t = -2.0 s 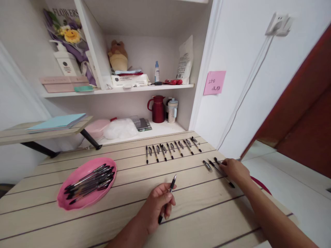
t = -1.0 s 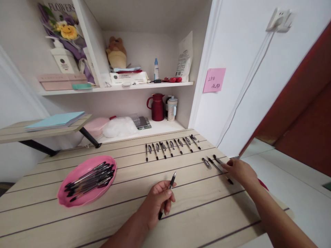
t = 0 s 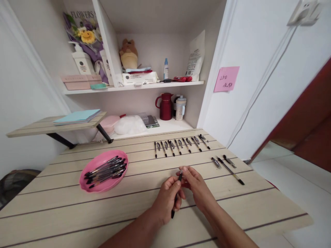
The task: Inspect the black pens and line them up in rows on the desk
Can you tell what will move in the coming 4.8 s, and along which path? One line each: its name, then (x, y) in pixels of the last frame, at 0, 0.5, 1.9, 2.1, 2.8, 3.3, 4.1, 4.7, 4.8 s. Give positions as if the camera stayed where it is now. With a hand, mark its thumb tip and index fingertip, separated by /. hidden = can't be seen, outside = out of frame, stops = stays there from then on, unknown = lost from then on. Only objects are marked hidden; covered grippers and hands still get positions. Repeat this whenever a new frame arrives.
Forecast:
black pen: (177, 196) (177, 196) (177, 195) (178, 195) (178, 195) (178, 184) (219, 170) stops
left hand: (181, 181)/(182, 185) (182, 180)/(183, 184) (182, 183)/(185, 186) (183, 183)/(185, 186) (182, 183)/(186, 186) (177, 179)/(175, 176) (179, 181)/(180, 179) (181, 182)/(182, 180) (176, 178)/(177, 174)
right hand: (183, 169)/(180, 174) (182, 170)/(180, 174) (229, 180)/(225, 177) (227, 175)/(225, 175) (223, 171)/(224, 174) (185, 201)/(185, 206) (223, 176)/(225, 181) (216, 181)/(218, 186) (205, 187)/(206, 193)

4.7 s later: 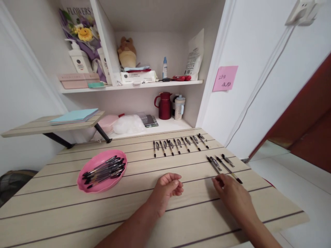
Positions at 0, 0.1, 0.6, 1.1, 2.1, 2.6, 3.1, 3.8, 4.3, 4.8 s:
black pen: hidden hidden hidden hidden (171, 182) (170, 195) (170, 196) (177, 197) (181, 199) (180, 199)
clear and black pen cap: hidden hidden hidden hidden (174, 168) (189, 154) (204, 162) (207, 165) stops
left hand: (180, 181)/(181, 179) (175, 178)/(176, 174) (105, 169)/(108, 169) (105, 172)/(107, 172) (174, 182)/(175, 176) (175, 185)/(175, 181) (175, 187)/(176, 183) (183, 188)/(181, 184) (188, 186)/(184, 186) (186, 186)/(182, 187)
right hand: (215, 181)/(217, 185) (203, 187)/(205, 192) (191, 198)/(193, 202) (189, 199)/(192, 203) (172, 166)/(172, 175) (187, 157)/(187, 158) (207, 166)/(209, 167) (194, 167)/(195, 176) (184, 171)/(185, 178) (183, 172)/(184, 179)

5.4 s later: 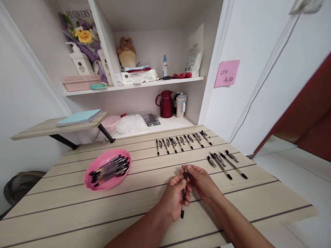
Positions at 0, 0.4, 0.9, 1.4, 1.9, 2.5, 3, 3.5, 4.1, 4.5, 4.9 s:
black pen: (184, 194) (184, 195) (184, 194) (184, 194) (184, 195) (185, 195) (183, 187) (205, 167) (212, 166) stops
left hand: (189, 180)/(187, 181) (189, 182)/(189, 183) (189, 182)/(189, 183) (189, 182)/(189, 183) (189, 182)/(190, 183) (189, 182)/(190, 183) (182, 176)/(180, 176) (179, 173)/(180, 171) (184, 176)/(185, 174) (185, 178)/(186, 176) (139, 161)/(141, 152)
right hand: (186, 166)/(184, 170) (196, 160)/(194, 160) (225, 170)/(223, 168) (217, 168)/(218, 171) (215, 167)/(220, 170) (216, 166)/(221, 171) (192, 189)/(198, 198) (210, 176)/(209, 181) (217, 172)/(219, 177) (219, 174)/(221, 177) (207, 187)/(208, 192)

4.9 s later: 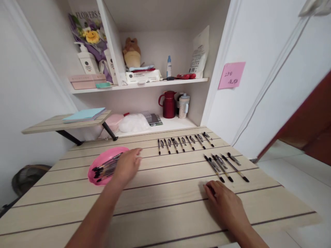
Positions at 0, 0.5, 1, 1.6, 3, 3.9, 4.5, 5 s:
black pen: hidden hidden hidden (164, 177) (178, 189) stops
clear and black pen cap: hidden hidden hidden (171, 163) (205, 164) stops
left hand: (141, 159)/(143, 150) (112, 168)/(114, 168) (113, 171)/(115, 170) (168, 179)/(164, 175) (183, 186)/(185, 179) (185, 187)/(183, 180) stops
right hand: (207, 188)/(208, 193) (204, 192)/(205, 195) (204, 193)/(205, 196) (188, 172)/(183, 179) (207, 168)/(209, 170) (184, 167)/(186, 174) stops

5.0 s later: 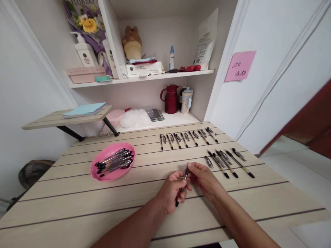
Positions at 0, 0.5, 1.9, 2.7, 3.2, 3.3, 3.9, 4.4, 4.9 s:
black pen: (182, 187) (182, 184) (181, 197) (179, 199) (177, 203) (177, 203) (176, 202) (176, 205) outside
left hand: (188, 181)/(187, 178) (188, 181)/(188, 176) (189, 187)/(191, 199) (186, 190)/(188, 199) (184, 193)/(186, 202) (185, 193)/(186, 202) (183, 193)/(185, 201) (183, 194)/(185, 202) outside
right hand: (190, 162)/(189, 170) (195, 159)/(194, 160) (225, 181)/(220, 181) outside/(161, 234) outside outside (188, 232)/(184, 236) (185, 233)/(185, 237) (186, 236)/(186, 242)

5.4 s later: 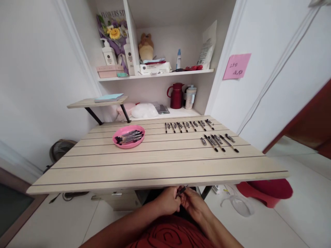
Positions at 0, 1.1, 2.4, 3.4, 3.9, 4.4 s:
black pen: (180, 192) (191, 149) (193, 147) (202, 143) stops
left hand: (181, 200)/(190, 193) (197, 145)/(196, 146) (199, 142)/(197, 144) (195, 139)/(193, 139) (195, 140)/(194, 139) (192, 135)/(193, 134)
right hand: (181, 186)/(181, 187) (210, 152)/(209, 152) (213, 147)/(213, 148) (205, 148)/(205, 151) stops

